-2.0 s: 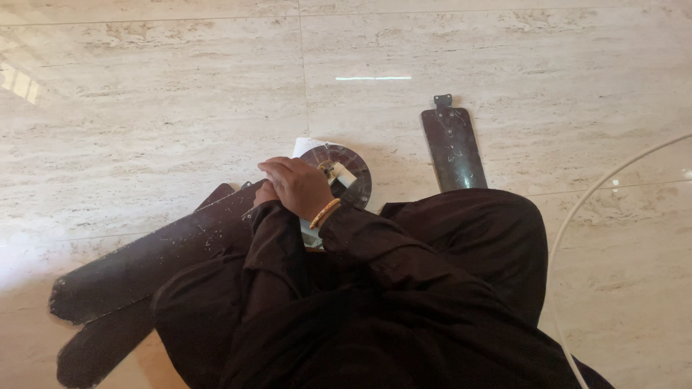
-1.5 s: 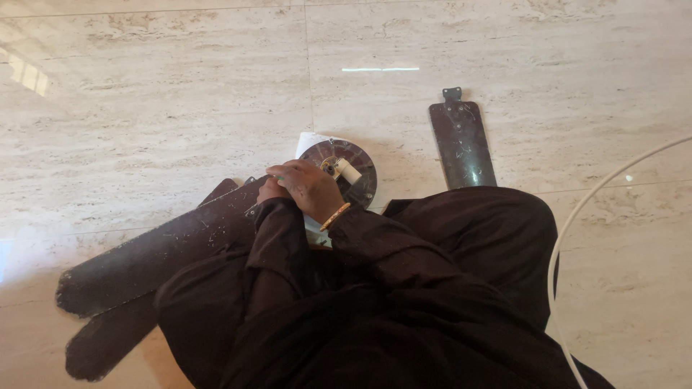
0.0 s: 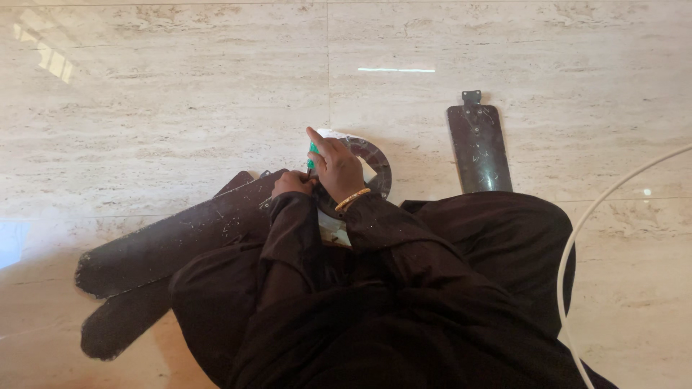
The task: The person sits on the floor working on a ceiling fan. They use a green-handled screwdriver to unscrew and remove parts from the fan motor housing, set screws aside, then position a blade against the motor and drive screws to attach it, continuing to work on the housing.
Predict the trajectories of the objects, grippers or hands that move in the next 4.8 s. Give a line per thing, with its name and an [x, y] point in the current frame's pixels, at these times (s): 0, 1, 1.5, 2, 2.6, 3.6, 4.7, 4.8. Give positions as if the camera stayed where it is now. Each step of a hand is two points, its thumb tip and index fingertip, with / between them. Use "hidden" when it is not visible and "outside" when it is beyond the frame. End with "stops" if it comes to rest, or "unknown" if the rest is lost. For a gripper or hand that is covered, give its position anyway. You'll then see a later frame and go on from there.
right hand: [310, 154]/[309, 127] [308, 169]/[300, 144] [312, 171]/[299, 147] [300, 169]/[298, 149] [302, 172]/[290, 158] [302, 165]/[297, 155] [295, 161]/[288, 152] [294, 164]/[287, 152]

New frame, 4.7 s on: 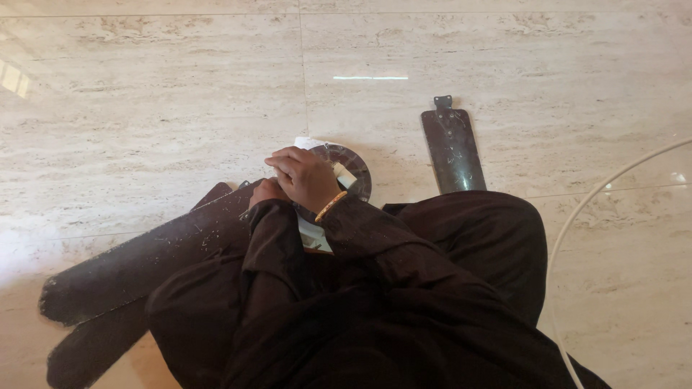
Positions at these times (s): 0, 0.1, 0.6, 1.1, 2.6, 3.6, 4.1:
green-handled screwdriver: hidden hidden [287, 171] [301, 171] [311, 173] [313, 175] [304, 173]
dark brown fan blade: [150, 257] [150, 257] [150, 256] [160, 256] [171, 246] stops
right hand: [275, 170]/[268, 161] [275, 173]/[267, 161] [282, 168]/[277, 155] [306, 163]/[308, 146] [312, 168]/[315, 153] [314, 167]/[317, 153] [306, 168]/[309, 154]

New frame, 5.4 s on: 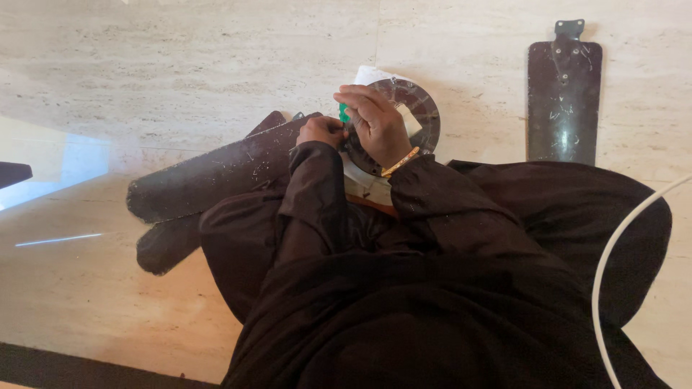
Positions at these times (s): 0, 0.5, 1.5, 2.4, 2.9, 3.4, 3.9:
green-handled screwdriver: [344, 115] [342, 112] [332, 108] hidden hidden hidden hidden
dark brown fan blade: [224, 172] [220, 171] [209, 178] stops
right hand: [347, 107]/[340, 95] [336, 114]/[333, 99] [322, 108]/[324, 98] [310, 118]/[308, 103] [309, 115]/[302, 104] [304, 123]/[307, 114] [307, 117]/[300, 107]

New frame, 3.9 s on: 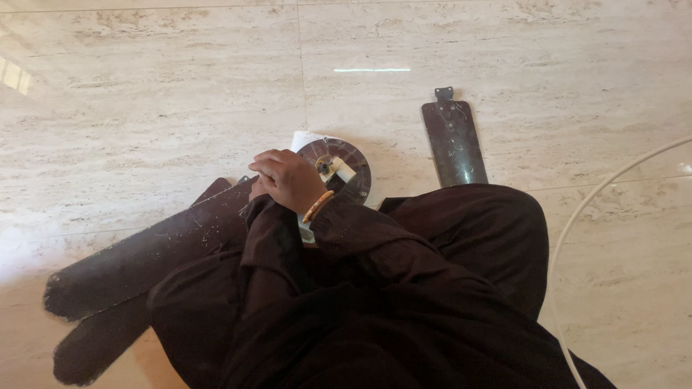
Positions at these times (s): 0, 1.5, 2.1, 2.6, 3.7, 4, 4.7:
dark brown fan blade: [151, 253] [143, 256] [132, 258] [135, 254] [138, 254] [146, 252] [146, 251]
right hand: [259, 174]/[252, 166] [274, 171]/[270, 163] [288, 161]/[286, 149] [289, 162]/[287, 150] [267, 168]/[266, 158] [266, 162]/[265, 157] [279, 163]/[275, 155]

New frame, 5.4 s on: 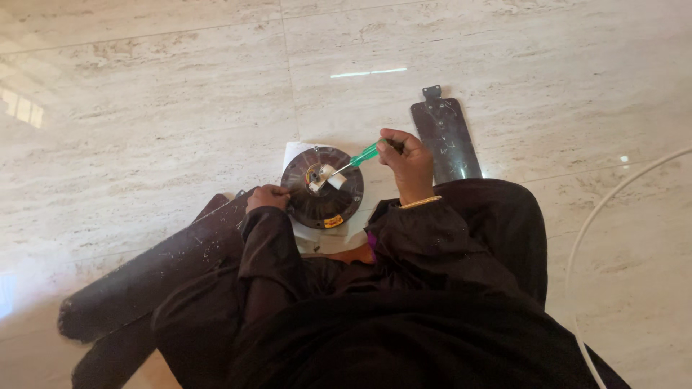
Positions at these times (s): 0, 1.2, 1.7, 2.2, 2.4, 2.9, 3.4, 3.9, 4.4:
green-handled screwdriver: [355, 162] [447, 174] [468, 184] [432, 198] hidden hidden hidden hidden [385, 166]
round fan motor housing: [322, 188] [322, 188] [322, 188] [322, 188] [322, 188] [324, 187] [324, 187] [339, 199] [338, 198]
dark brown fan blade: [158, 272] [186, 295] [186, 295] [186, 295] [186, 295] [186, 295] [143, 223] [150, 246] [148, 258]
left hand: [289, 194]/[284, 190] [302, 158]/[305, 159] [273, 183]/[266, 184] [285, 200]/[276, 189] [273, 205]/[267, 198] [269, 189]/[264, 185] [283, 168]/[281, 169] [299, 181]/[297, 178] [296, 211]/[293, 203]
right hand: [380, 145]/[383, 134] [476, 141]/[470, 138] [472, 139]/[461, 136] [404, 169]/[401, 167] [379, 179]/[382, 180] [345, 166]/[350, 165] [341, 161]/[347, 168] [359, 175]/[366, 183] [381, 144]/[379, 125]

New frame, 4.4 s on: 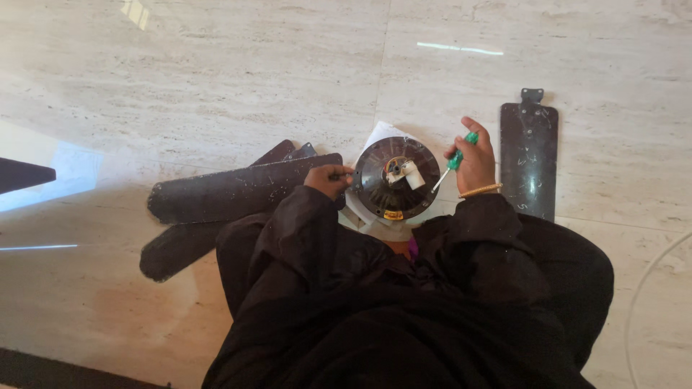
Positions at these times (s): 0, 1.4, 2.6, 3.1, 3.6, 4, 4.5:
green-handled screwdriver: [454, 161] [374, 140] [358, 145] stops
dark brown fan blade: [243, 192] [260, 153] [253, 144] [256, 146] [259, 145] [261, 142] [263, 140]
right hand: [459, 138]/[463, 117] [372, 134]/[378, 115] [361, 144]/[359, 125] [360, 148]/[357, 129] [357, 150]/[353, 131] stops

